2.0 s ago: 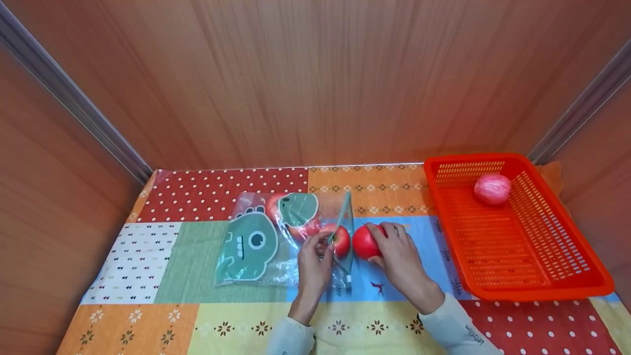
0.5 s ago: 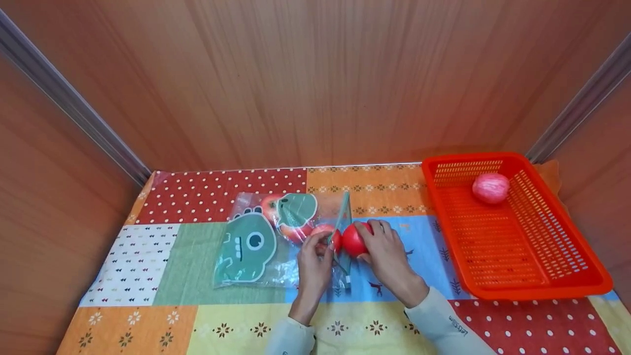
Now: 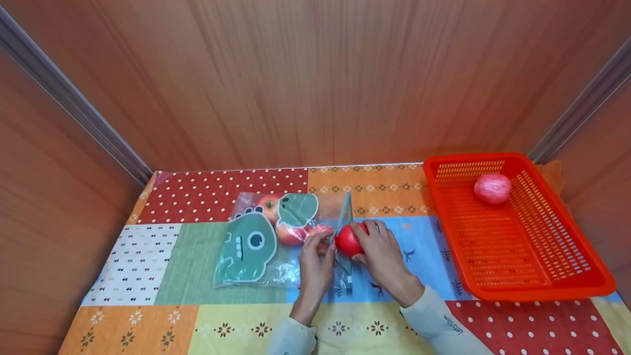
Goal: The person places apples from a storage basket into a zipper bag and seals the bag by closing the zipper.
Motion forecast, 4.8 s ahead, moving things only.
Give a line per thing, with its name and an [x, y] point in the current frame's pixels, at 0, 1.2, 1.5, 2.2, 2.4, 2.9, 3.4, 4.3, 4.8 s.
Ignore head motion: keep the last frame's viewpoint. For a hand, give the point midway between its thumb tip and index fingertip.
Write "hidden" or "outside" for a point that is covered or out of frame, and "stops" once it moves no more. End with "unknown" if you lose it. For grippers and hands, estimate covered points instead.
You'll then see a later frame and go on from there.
dark red apple: [351, 241] [338, 243] [332, 245] stops
right hand: [346, 243] [331, 245] [326, 246] [326, 247] [331, 247] [348, 246] [370, 239] [427, 224] [455, 214]

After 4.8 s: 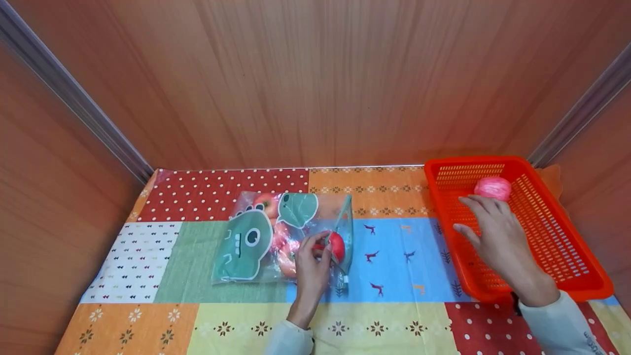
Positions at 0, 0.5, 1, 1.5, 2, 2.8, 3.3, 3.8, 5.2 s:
pink streaked apple: [492, 190] [492, 190] [492, 190] [492, 192] [493, 191] [487, 193] [477, 194] [472, 195] [465, 204]
right hand: [455, 216] [472, 207] [483, 203] [490, 197] [496, 197] [488, 196] [475, 196] [470, 196] [459, 204]

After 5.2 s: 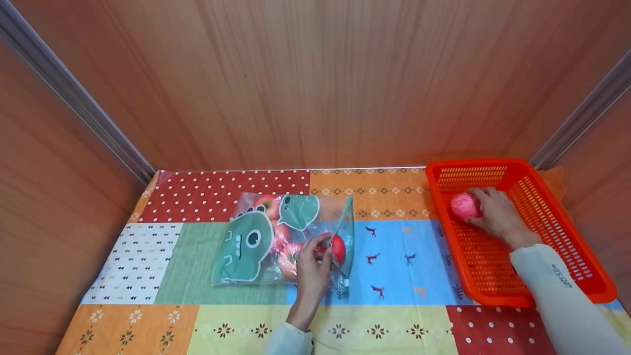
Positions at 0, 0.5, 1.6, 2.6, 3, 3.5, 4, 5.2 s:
pink streaked apple: [466, 206] [464, 210] [466, 217] [475, 220] [477, 212] [464, 209] [445, 215] [405, 236]
right hand: [461, 206] [458, 211] [457, 218] [469, 223] [472, 220] [460, 218] [439, 226] [399, 245]

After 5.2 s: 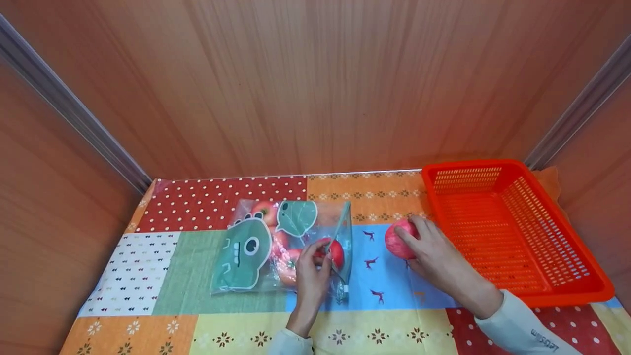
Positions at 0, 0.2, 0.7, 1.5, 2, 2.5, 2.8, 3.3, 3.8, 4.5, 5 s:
pink streaked apple: [403, 239] [398, 241] [381, 249] [358, 252] [354, 254] [345, 255] [341, 256] [338, 256] [334, 256] [335, 254] [338, 242]
right hand: [397, 248] [392, 251] [374, 256] [350, 258] [344, 259] [335, 259] [330, 258] [328, 255] [323, 256] [331, 256] [342, 249]

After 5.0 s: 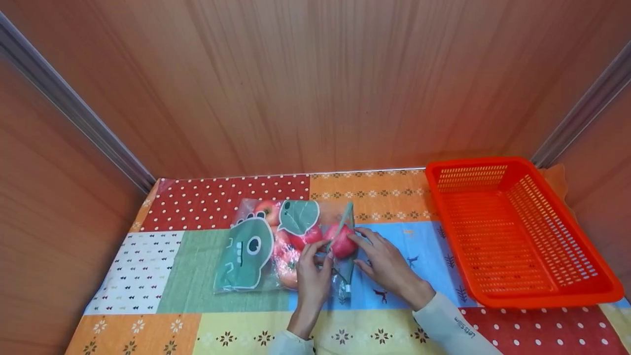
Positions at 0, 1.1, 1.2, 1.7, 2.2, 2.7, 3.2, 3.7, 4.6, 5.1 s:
right hand: [345, 249] [357, 242] [357, 242] [349, 240] [346, 234] [348, 231] [354, 212] [354, 208] [346, 206] [344, 208]

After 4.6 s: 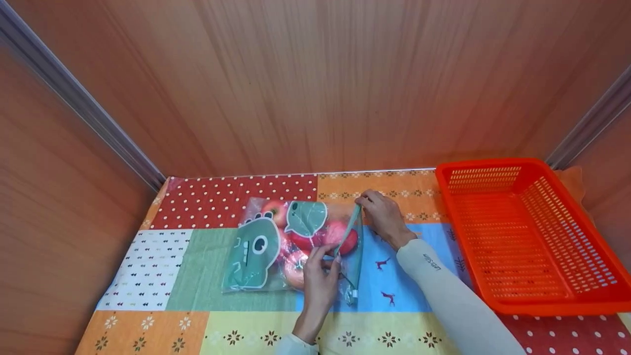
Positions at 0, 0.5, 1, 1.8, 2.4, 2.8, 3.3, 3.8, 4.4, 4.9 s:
left hand: [336, 253] [335, 253] [338, 258] [348, 295] [338, 300] [337, 296] [340, 303] [336, 302] [326, 290] [324, 280]

